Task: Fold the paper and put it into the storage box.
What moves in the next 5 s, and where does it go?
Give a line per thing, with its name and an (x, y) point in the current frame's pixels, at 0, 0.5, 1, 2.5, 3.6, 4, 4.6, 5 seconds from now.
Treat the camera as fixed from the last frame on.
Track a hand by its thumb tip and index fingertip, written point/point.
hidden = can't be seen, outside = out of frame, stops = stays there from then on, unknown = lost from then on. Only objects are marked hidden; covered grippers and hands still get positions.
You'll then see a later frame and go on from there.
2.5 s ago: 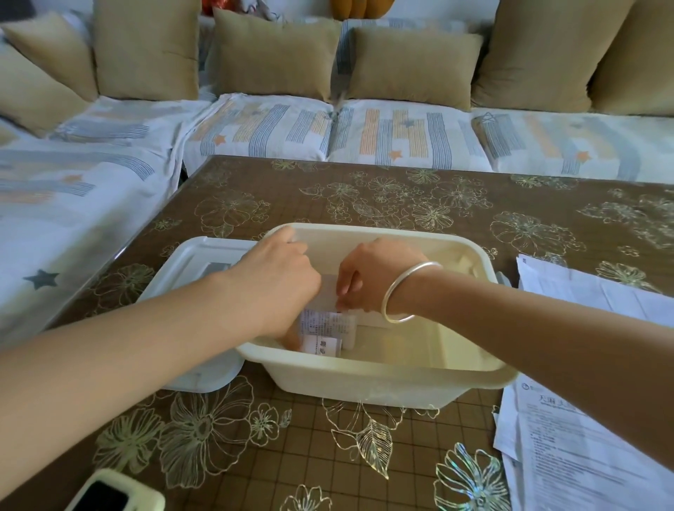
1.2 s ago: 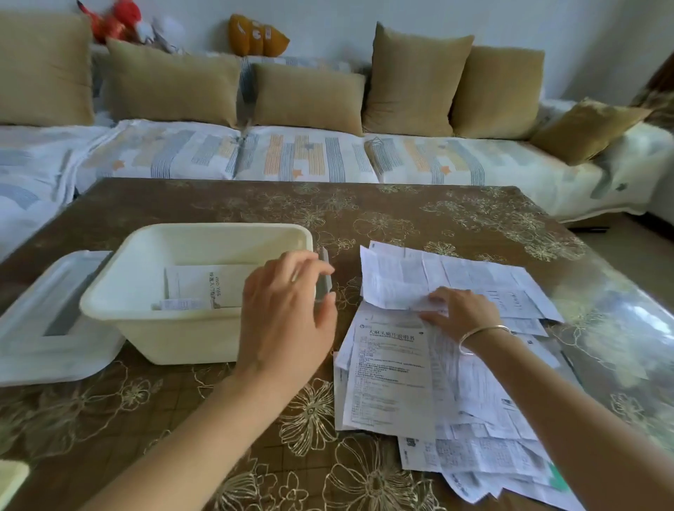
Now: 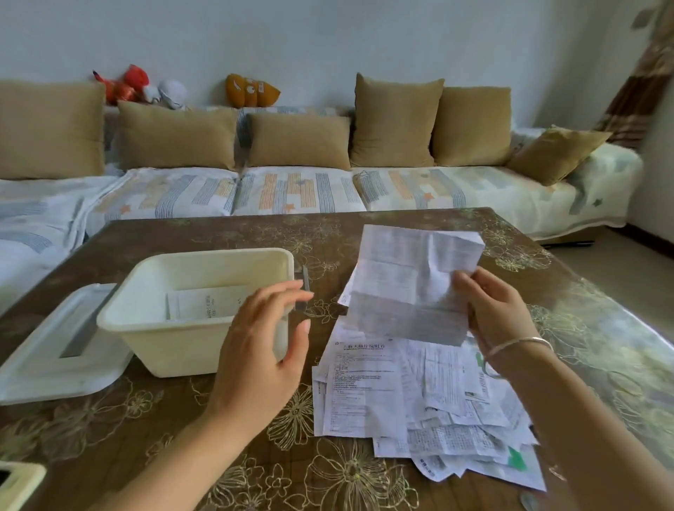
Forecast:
long creased leaflet with small chart: (413, 284) (372, 473) outside (294, 488) (287, 496) (286, 478) (271, 507) (272, 507)
left hand: (311, 318)/(311, 292) (326, 428)/(337, 433) (267, 494)/(258, 455) outside/(234, 462) outside/(302, 505) outside/(299, 499) (244, 477)/(227, 465) (257, 483)/(213, 428)
right hand: (452, 276)/(444, 286) (416, 353)/(420, 371) outside/(344, 501) (348, 488)/(358, 440) outside outside/(310, 496) (323, 484)/(334, 469) (322, 486)/(331, 455)

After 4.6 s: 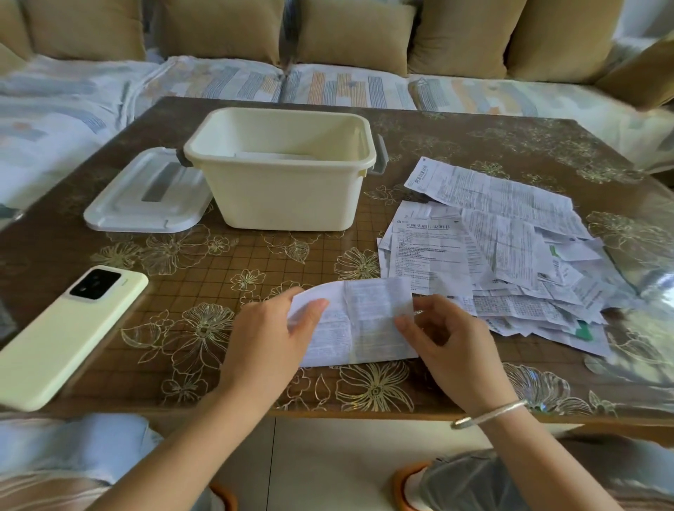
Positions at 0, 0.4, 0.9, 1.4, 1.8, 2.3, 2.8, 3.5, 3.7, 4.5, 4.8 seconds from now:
long creased leaflet with small chart: (353, 321) (352, 323) (352, 326) (349, 303) (349, 302) (345, 303) (324, 302) (309, 308) (310, 307) (314, 306) (305, 303)
left hand: (328, 297)/(305, 296) (332, 313)/(295, 261) (343, 315)/(334, 314) (335, 298)/(326, 300) (320, 310)/(324, 288) (351, 315)/(342, 298) (320, 310)/(329, 293) (316, 316)/(317, 284) (311, 310)/(315, 290) (313, 312)/(306, 303) (316, 311)/(309, 293)
right hand: (396, 318)/(405, 310) (392, 323)/(404, 299) (374, 357)/(371, 342) (374, 289)/(372, 260) (354, 298)/(362, 276) (341, 288)/(371, 279) (363, 312)/(341, 306) (339, 330)/(330, 310) (335, 318)/(330, 310) (326, 327)/(327, 316) (330, 309)/(331, 314)

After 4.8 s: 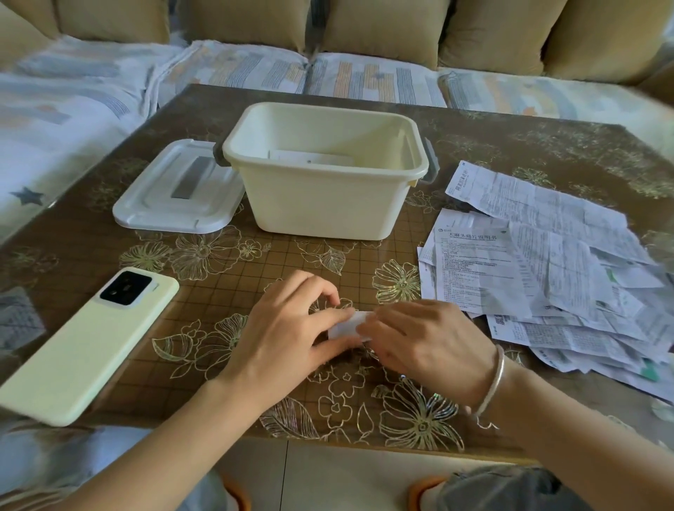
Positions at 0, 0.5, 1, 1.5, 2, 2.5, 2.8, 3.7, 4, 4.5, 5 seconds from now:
long creased leaflet with small chart: (350, 326) (342, 107) (308, 141) (282, 164) (294, 157) (309, 147) (309, 147) hidden hidden hidden hidden
long densely printed leaflet: (548, 212) (548, 212) (548, 212) (548, 212) (548, 212) (548, 212) (549, 216) (449, 307) (425, 322) (398, 325) (395, 332)
left hand: (357, 332)/(348, 310) (311, 112)/(318, 112) (298, 116)/(305, 122) (281, 108)/(288, 120) (345, 108)/(355, 114) (430, 149)/(436, 155) (412, 157)/(423, 160) (441, 369)/(454, 349) (406, 381)/(393, 369) (359, 365)/(340, 310) (359, 366)/(393, 355)
right hand: (372, 329)/(371, 334) (355, 128)/(360, 129) (311, 147)/(309, 145) (275, 180)/(291, 176) (413, 93)/(404, 95) (475, 206)/(502, 203) (513, 192)/(500, 195) (573, 395)/(569, 384) (536, 393)/(526, 348) (470, 373)/(491, 321) (455, 398)/(451, 373)

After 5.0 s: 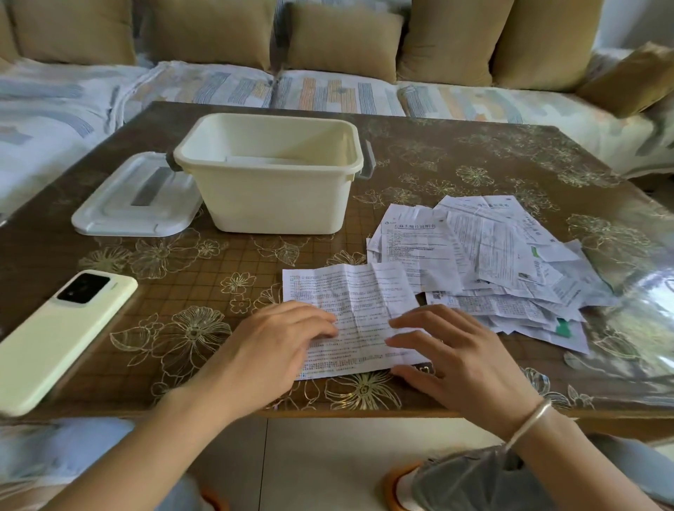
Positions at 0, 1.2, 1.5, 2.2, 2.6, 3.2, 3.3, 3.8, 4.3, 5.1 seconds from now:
long densely printed leaflet: (353, 319) (331, 318) (330, 319) (334, 323) (330, 326) (336, 327) (330, 333) (317, 314) (319, 311) (317, 308)
left hand: (310, 345)/(340, 332) (294, 323)/(281, 305) (291, 329)/(272, 288) (296, 327)/(304, 315) (318, 341)/(310, 315) (311, 361)/(317, 327) (305, 358)/(311, 332) (303, 338)/(291, 326) (302, 338)/(298, 315) (323, 350)/(318, 320)
right hand: (392, 362)/(390, 342) (385, 329)/(400, 294) (385, 334)/(391, 291) (329, 304)/(342, 276) (323, 317)/(342, 300) (353, 301)/(353, 300) (343, 310)/(339, 314) (329, 342)/(351, 354) (328, 336)/(366, 314) (342, 331)/(337, 328)

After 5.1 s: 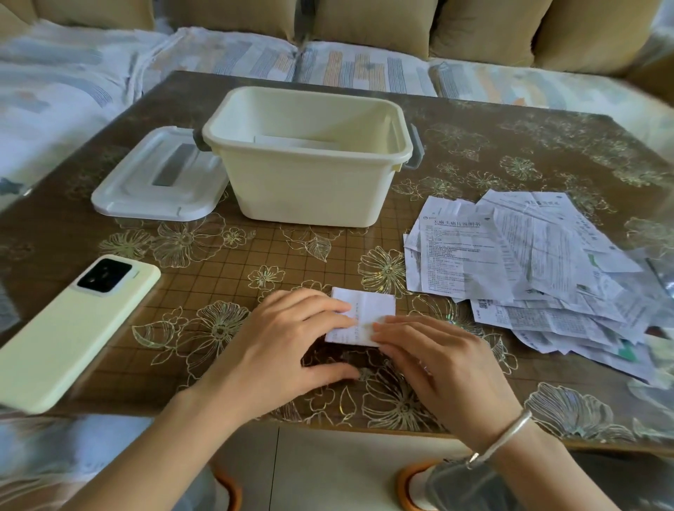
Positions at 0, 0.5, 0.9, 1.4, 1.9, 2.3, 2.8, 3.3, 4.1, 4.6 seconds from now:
long densely printed leaflet: (360, 317) (356, 331) (361, 330) (345, 315) (325, 78) (288, 140) (272, 161) (278, 147) (278, 147) hidden
short leaflet with bold heading and blank back: (464, 258) (464, 258) (464, 258) (464, 258) (464, 258) (464, 258) (464, 258) (464, 258) (420, 289) (384, 308)
left hand: (361, 363)/(353, 325) (349, 335)/(340, 293) (340, 328)/(342, 324) (337, 323)/(337, 313) (243, 61)/(258, 70) (260, 103)/(274, 106) (258, 101)/(271, 105) (255, 66)/(271, 72) (396, 293)/(407, 272) (355, 344)/(375, 311)
right hand: (384, 342)/(376, 336) (378, 320)/(374, 312) (366, 337)/(368, 332) (374, 317)/(361, 308) (343, 92)/(343, 84) (306, 129)/(302, 131) (279, 151)/(282, 161) (317, 108)/(307, 108) (429, 325)/(439, 288) (402, 371)/(405, 317)

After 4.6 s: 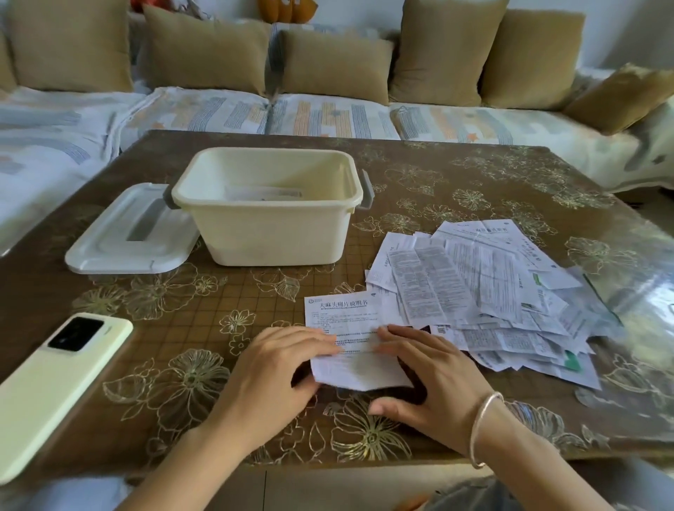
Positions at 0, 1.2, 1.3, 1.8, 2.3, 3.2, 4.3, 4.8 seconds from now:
short leaflet with bold heading and blank back: (353, 341) (339, 350) (339, 350) (337, 352) (336, 367) (337, 363) (317, 370) (303, 205)
left hand: (325, 380)/(341, 346) (305, 366)/(297, 353) (305, 366)/(297, 357) (310, 364)/(314, 362) (316, 372)/(309, 358) (328, 378)/(325, 359) (295, 383)/(293, 385) (198, 195)/(210, 196)
right hand: (365, 403)/(370, 350) (357, 363)/(373, 329) (357, 363)/(373, 328) (346, 381)/(348, 361) (350, 352)/(348, 349) (339, 366)/(361, 354) (313, 397)/(320, 385) (297, 191)/(297, 185)

